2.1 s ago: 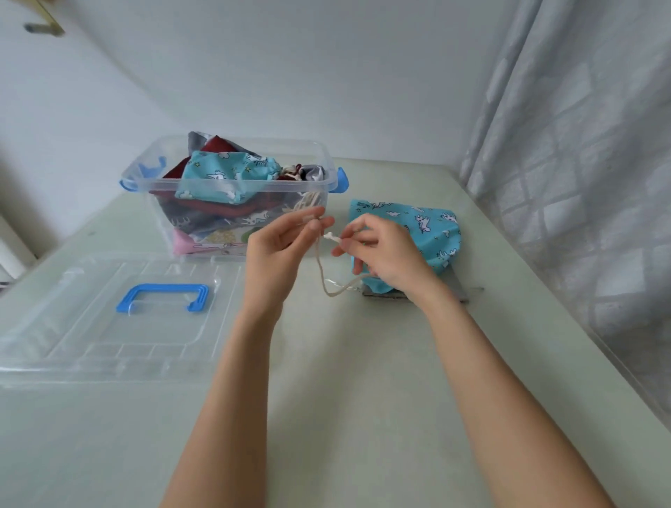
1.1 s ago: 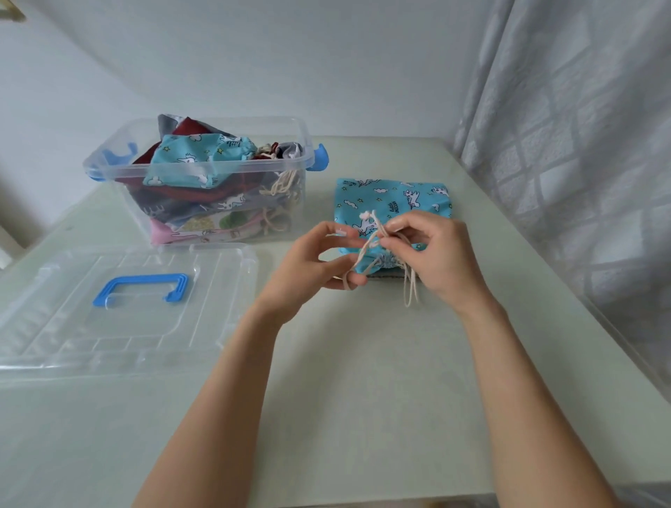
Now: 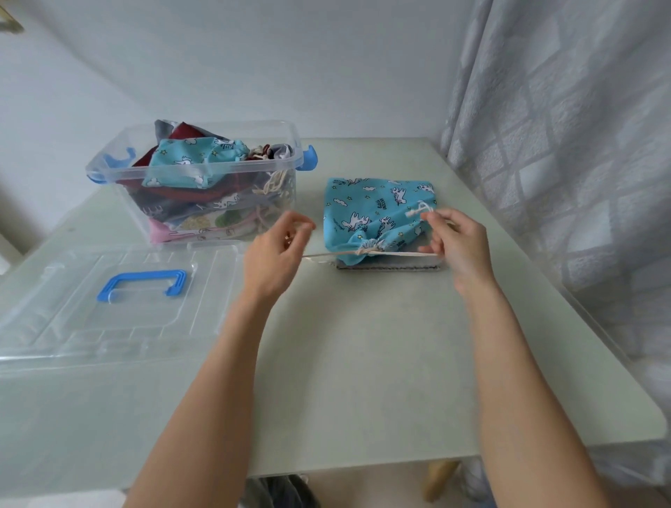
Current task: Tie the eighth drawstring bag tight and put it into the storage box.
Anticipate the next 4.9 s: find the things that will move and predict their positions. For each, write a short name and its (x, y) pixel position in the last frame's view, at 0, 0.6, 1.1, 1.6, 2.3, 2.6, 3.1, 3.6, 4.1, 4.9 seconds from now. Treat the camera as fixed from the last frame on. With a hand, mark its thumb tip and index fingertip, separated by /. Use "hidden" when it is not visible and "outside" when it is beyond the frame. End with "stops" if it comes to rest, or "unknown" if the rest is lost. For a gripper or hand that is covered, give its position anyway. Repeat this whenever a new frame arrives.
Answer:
left hand: (308, 224)/(313, 230) (349, 252)/(342, 248) (338, 251)/(333, 251) (349, 256)/(343, 258) (365, 270)/(375, 245) (353, 261)/(365, 227) (361, 238)/(358, 227) (348, 235)/(353, 205) (383, 244)/(385, 236) (373, 233)/(380, 221)
right hand: (429, 215)/(421, 215) (379, 269)/(385, 261) (409, 238)/(411, 246) (390, 216)/(386, 220) (372, 239)/(377, 238) (363, 241)/(359, 240) (364, 235)/(361, 246) (374, 224)/(368, 228) (389, 235)/(386, 236) (379, 225)/(384, 223)

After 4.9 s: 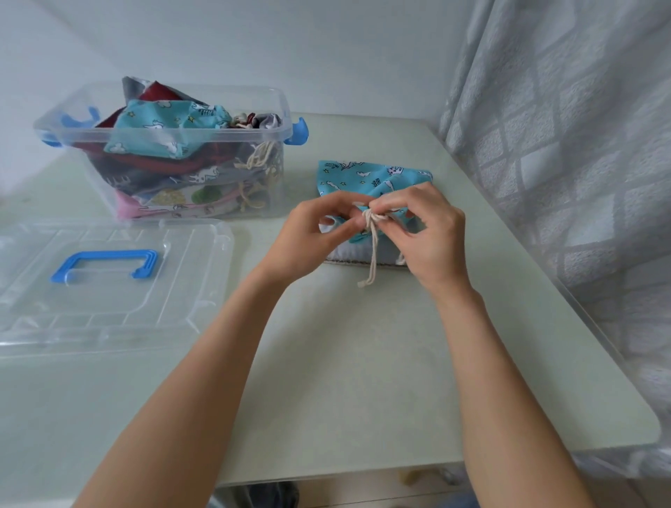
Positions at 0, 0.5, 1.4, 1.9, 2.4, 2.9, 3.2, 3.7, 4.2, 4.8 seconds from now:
teal unicorn-print drawstring bag: (372, 185) (374, 188) (378, 190) (386, 190) (414, 183) (396, 187) (399, 177) (358, 93) (160, 82) (170, 105)
left hand: (367, 217)/(376, 204) (346, 209)/(347, 210) (311, 206)/(311, 209) (346, 205)/(352, 207) (376, 168)/(374, 152) (392, 187)/(369, 155) (395, 161)/(382, 147) (335, 61)/(319, 36) (108, 34)/(75, 19) (165, 76)/(181, 91)
right hand: (374, 209)/(380, 207) (371, 214)/(376, 206) (429, 210)/(429, 210) (345, 277)/(346, 209) (462, 173)/(475, 176) (428, 190)/(435, 187) (435, 176)/(440, 168) (395, 83)/(396, 64) (232, 56)/(204, 44) (219, 108)/(236, 113)

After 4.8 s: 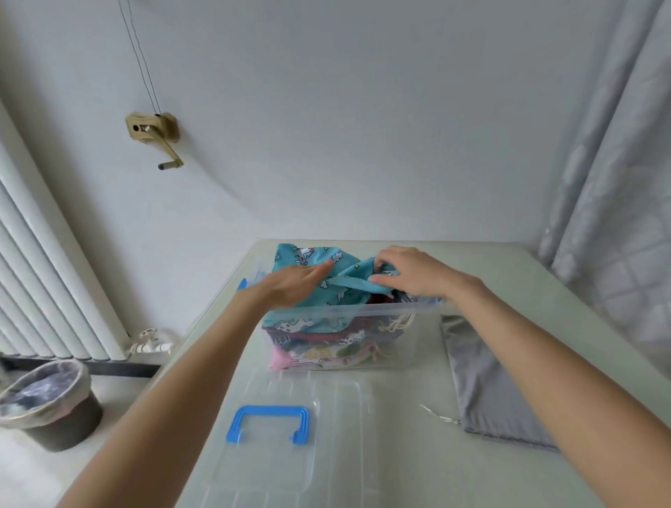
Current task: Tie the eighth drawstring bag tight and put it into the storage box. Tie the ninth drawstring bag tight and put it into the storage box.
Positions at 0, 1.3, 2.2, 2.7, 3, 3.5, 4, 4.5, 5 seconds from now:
grey drawstring bag: (491, 385) (491, 385) (502, 375) (502, 357) (503, 362) (496, 368) (500, 376) (484, 370) (498, 362)
left hand: (334, 261)/(331, 260) (463, 401)/(471, 372) (450, 412)/(446, 386) (414, 363)/(420, 380) (424, 366)/(425, 380) (467, 414)/(458, 416) (480, 429)/(480, 431) (432, 373)/(434, 362) (444, 371)/(436, 340)
right hand: (368, 278)/(378, 277) (541, 395)/(520, 384) (605, 420)/(606, 434) (631, 408)/(628, 422) (637, 385)/(658, 403) (623, 396)/(631, 419) (613, 415)/(626, 443) (494, 394)/(484, 385) (462, 400)/(461, 406)

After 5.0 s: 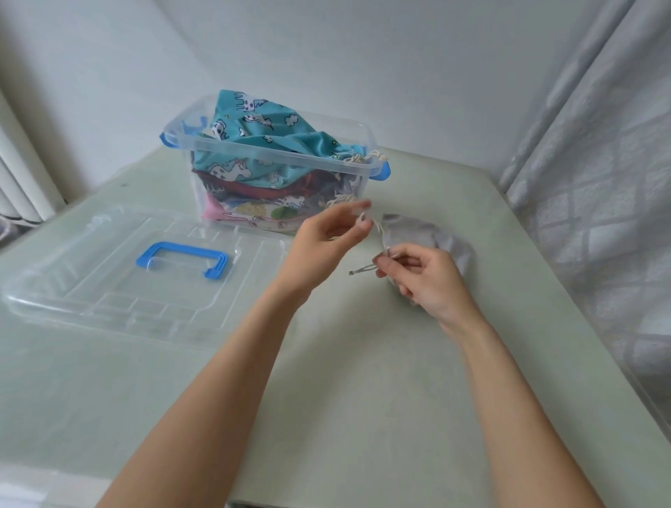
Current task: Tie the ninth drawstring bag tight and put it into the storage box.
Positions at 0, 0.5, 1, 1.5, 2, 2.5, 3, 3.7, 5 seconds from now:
grey drawstring bag: (425, 239) (429, 251) (437, 284) (432, 284) (427, 276) (433, 272) (434, 276) (432, 276) (423, 274)
left hand: (368, 223)/(368, 196) (445, 291)/(435, 268) (423, 280)/(434, 285) (384, 236)/(388, 245) (389, 250)/(394, 260) (361, 228)/(362, 238) (379, 253)/(370, 265) (406, 300)/(402, 297) (396, 317)/(388, 319)
right hand: (379, 255)/(377, 260) (456, 256)/(451, 261) (450, 273)/(452, 267) (475, 261)/(474, 260) (414, 316)/(424, 298) (506, 252)/(510, 261) (499, 268)/(504, 275) (493, 283)/(496, 276) (443, 278)/(426, 279)

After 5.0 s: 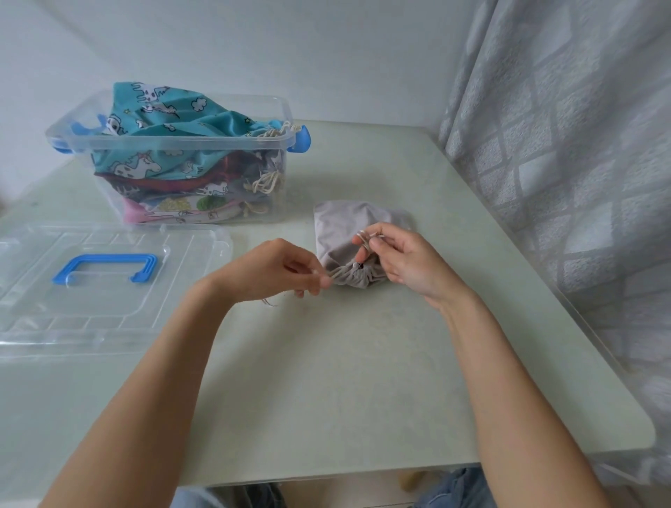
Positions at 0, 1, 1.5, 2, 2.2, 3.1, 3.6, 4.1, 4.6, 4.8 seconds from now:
grey drawstring bag: (351, 237) (364, 230) (361, 231) (363, 231) (362, 230) (356, 225) (346, 239) (347, 242) (358, 246) (359, 254)
left hand: (330, 284)/(325, 287) (351, 262)/(363, 232) (346, 247)/(348, 244) (351, 268)/(348, 248) (352, 262)/(349, 252) (344, 246)/(339, 244) (341, 250)/(347, 238) (329, 231)/(334, 236) (316, 245)/(316, 248) (307, 265)/(307, 270)
right hand: (371, 238)/(355, 241) (353, 249)/(350, 259) (357, 242)/(351, 259) (360, 242)/(352, 248) (357, 246)/(351, 248) (355, 242)/(357, 240) (363, 234)/(355, 232) (357, 234)/(363, 231) (384, 262)/(386, 265) (380, 282)/(385, 285)

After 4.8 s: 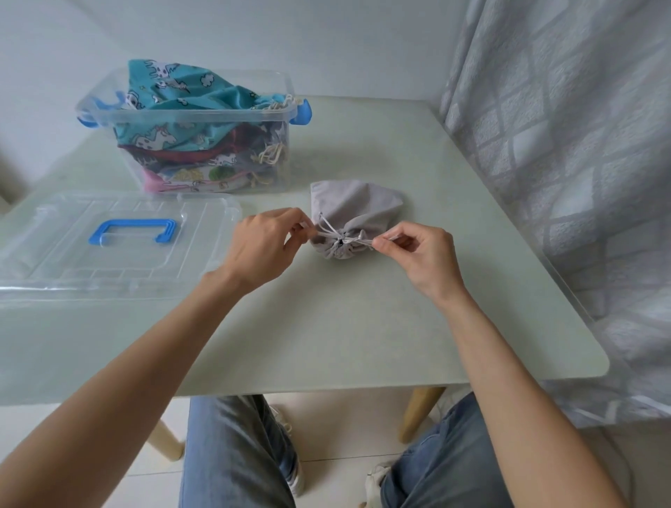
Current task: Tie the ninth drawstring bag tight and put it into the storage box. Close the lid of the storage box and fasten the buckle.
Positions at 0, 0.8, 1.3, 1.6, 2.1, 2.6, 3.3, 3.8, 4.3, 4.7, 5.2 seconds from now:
grey drawstring bag: (354, 214) (359, 214) (370, 224) (317, 147) (200, 83) (214, 104) stops
clear plastic lid with blue handle: (121, 244) (121, 244) (121, 244) (121, 244) (121, 244) (121, 244) (121, 244) (121, 244) (163, 94) (211, 74) (195, 86)
left hand: (309, 224)/(309, 230) (355, 188)/(353, 162) (345, 211)/(351, 189) (284, 123)/(291, 92) (154, 58)/(144, 33) (201, 108)/(202, 79) (138, 122)/(150, 112) (78, 260)/(51, 238) (43, 149)/(51, 109) (109, 67)/(122, 48) (94, 95)/(106, 75)
right hand: (373, 240)/(378, 241) (369, 240)/(363, 224) (398, 227)/(400, 210) (354, 149)/(352, 121) (257, 68)/(236, 61) (255, 119)/(233, 87) (224, 154)/(219, 143) (225, 255)/(225, 223) (293, 133)/(286, 83) (313, 88)/(313, 97) (277, 92)/(287, 83)

